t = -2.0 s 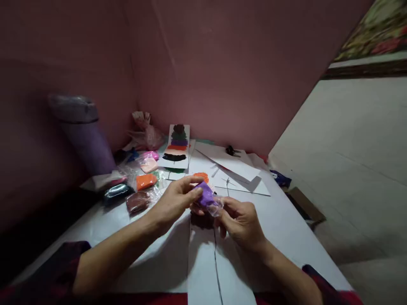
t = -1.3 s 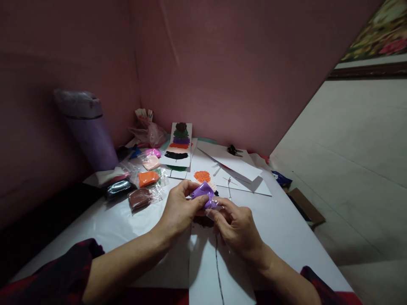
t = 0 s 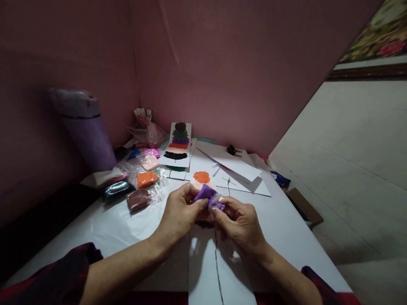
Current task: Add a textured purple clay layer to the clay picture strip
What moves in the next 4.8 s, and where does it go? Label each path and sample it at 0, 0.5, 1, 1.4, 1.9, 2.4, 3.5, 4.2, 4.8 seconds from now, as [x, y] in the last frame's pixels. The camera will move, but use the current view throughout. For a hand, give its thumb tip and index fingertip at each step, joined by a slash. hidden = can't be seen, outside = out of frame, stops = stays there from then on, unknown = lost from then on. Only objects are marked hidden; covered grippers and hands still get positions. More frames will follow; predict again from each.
clear bag of purple clay: [207, 197] [211, 202] [210, 199] [204, 194] [208, 199] [205, 197] [208, 201] [209, 200] [212, 204]
left hand: [210, 199]/[202, 200] [209, 212]/[208, 212] [214, 203]/[202, 201] [204, 194]/[198, 194] [212, 201]/[205, 202] [203, 197]/[200, 197] [204, 201]/[202, 201] [215, 199]/[213, 186] [209, 195]/[210, 202]
right hand: [213, 207]/[210, 208] [214, 212]/[214, 214] [217, 208]/[224, 213] [213, 208]/[210, 202] [212, 214]/[215, 214] [216, 208]/[213, 198] [217, 210]/[220, 211] [221, 202]/[218, 202] [219, 205]/[217, 206]

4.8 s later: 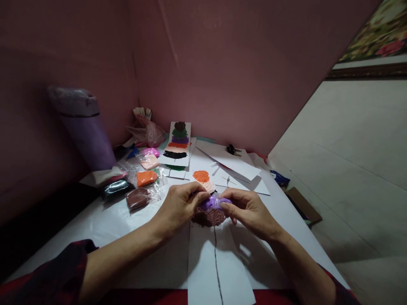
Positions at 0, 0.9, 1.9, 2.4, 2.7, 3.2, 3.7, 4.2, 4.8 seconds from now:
clear bag of purple clay: [212, 202] [208, 208] [208, 210] [206, 200] [204, 197] [209, 198] [209, 199] [208, 191] [209, 193]
small lump of purple clay: hidden hidden hidden [233, 202] [233, 201] [235, 201] [236, 200] [236, 197] [238, 187]
left hand: [209, 194]/[209, 201] [212, 192]/[202, 206] [217, 193]/[204, 206] [207, 184]/[198, 198] [207, 182]/[198, 196] [212, 187]/[207, 194] [215, 201]/[201, 199] [208, 192]/[197, 195] [211, 192]/[200, 195]
right hand: [218, 204]/[216, 205] [224, 201]/[219, 197] [215, 209]/[211, 207] [221, 197]/[223, 203] [231, 186]/[224, 192] [222, 196]/[218, 198] [220, 200]/[221, 195] [233, 185]/[226, 187] [233, 188]/[234, 180]

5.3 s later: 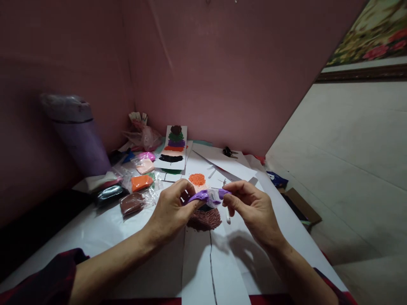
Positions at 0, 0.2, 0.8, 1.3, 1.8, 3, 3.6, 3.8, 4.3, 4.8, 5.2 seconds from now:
clear bag of purple clay: [205, 197] [203, 197] [202, 199] [202, 198] [201, 197] [194, 189] [191, 186] [198, 191] [205, 202] [206, 205] [206, 207]
small lump of purple clay: [223, 193] [217, 199] [214, 205] [216, 199] [221, 193] [228, 189] hidden hidden hidden hidden hidden
left hand: [203, 196]/[195, 200] [200, 196]/[193, 200] [202, 199]/[191, 202] [200, 196]/[188, 200] [202, 196]/[189, 200] [198, 185]/[185, 192] [195, 182]/[182, 187] [202, 190]/[189, 193] [207, 201]/[203, 197] [209, 206]/[210, 201] [208, 209]/[211, 208]
right hand: [222, 193]/[223, 190] [218, 200]/[220, 198] [214, 205]/[216, 201] [218, 196]/[218, 199] [226, 191]/[226, 191] [229, 188]/[222, 179] [238, 182]/[230, 186] [234, 187]/[229, 181] [219, 204]/[213, 199] [219, 207]/[210, 199] [217, 210]/[209, 203]

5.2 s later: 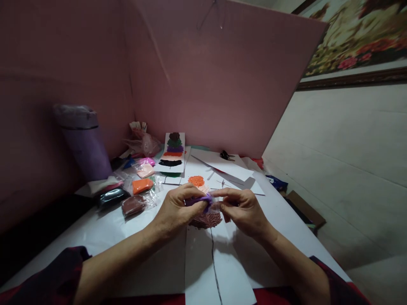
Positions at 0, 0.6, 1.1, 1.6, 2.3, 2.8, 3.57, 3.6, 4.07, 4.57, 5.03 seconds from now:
clear bag of purple clay: [205, 202] [205, 208] [204, 215] [203, 219] [198, 205] [197, 201] [160, 190] [160, 192] [153, 213] stops
left hand: [207, 202]/[210, 202] [205, 205]/[209, 210] [207, 206]/[206, 214] [206, 206]/[200, 221] [205, 191]/[197, 205] [202, 188]/[197, 201] [162, 182]/[163, 186] [160, 183]/[161, 187] [121, 211]/[132, 207] [61, 223]/[63, 203] [55, 230]/[69, 211]
right hand: [216, 204]/[207, 198] [209, 208]/[209, 206] [211, 208]/[207, 204] [212, 215]/[214, 219] [224, 183]/[229, 195] [230, 177]/[218, 184] [220, 188]/[213, 188] [219, 189]/[212, 188] [218, 189]/[212, 199] stops

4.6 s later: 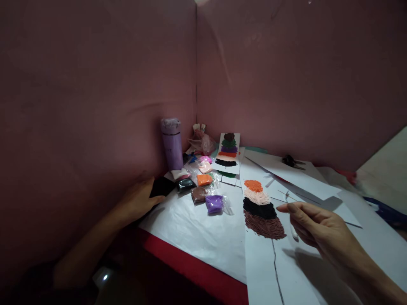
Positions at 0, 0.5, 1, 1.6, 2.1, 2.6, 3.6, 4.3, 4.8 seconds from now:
small lump of purple clay: hidden hidden hidden hidden [298, 208] [290, 203] [263, 201] [255, 193] [255, 195]
right hand: [287, 204]/[277, 210] [289, 203]/[277, 209] [291, 202]/[278, 209] [290, 203]/[281, 205] [285, 206]/[281, 201] [283, 204]/[279, 191] [279, 212]/[275, 207] [278, 202]/[284, 214] [284, 199]/[277, 207]

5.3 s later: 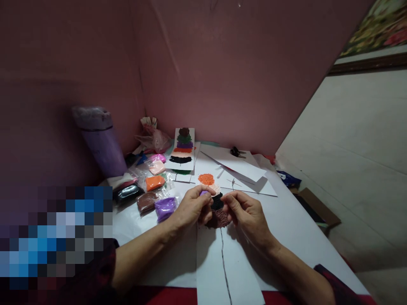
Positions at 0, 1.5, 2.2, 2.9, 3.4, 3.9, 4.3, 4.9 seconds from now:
clear bag of purple clay: [167, 208] [167, 208] [167, 208] [186, 203] [201, 200] [213, 210] [214, 209] [211, 214]
small lump of purple clay: [204, 194] [187, 178] [218, 207] [232, 208] [233, 215] [242, 215] stops
left hand: [217, 190]/[214, 193] [199, 173]/[193, 175] [228, 207]/[227, 194] [167, 206]/[175, 205] [202, 194]/[204, 188] [213, 202]/[217, 192] [211, 200]/[215, 188] [217, 200]/[214, 204]
right hand: [225, 195]/[223, 203] [241, 191]/[235, 194] [220, 214]/[216, 201] [228, 191]/[225, 205] [216, 209]/[215, 204] [224, 206]/[223, 212] [226, 201]/[227, 211] [225, 205]/[225, 212]

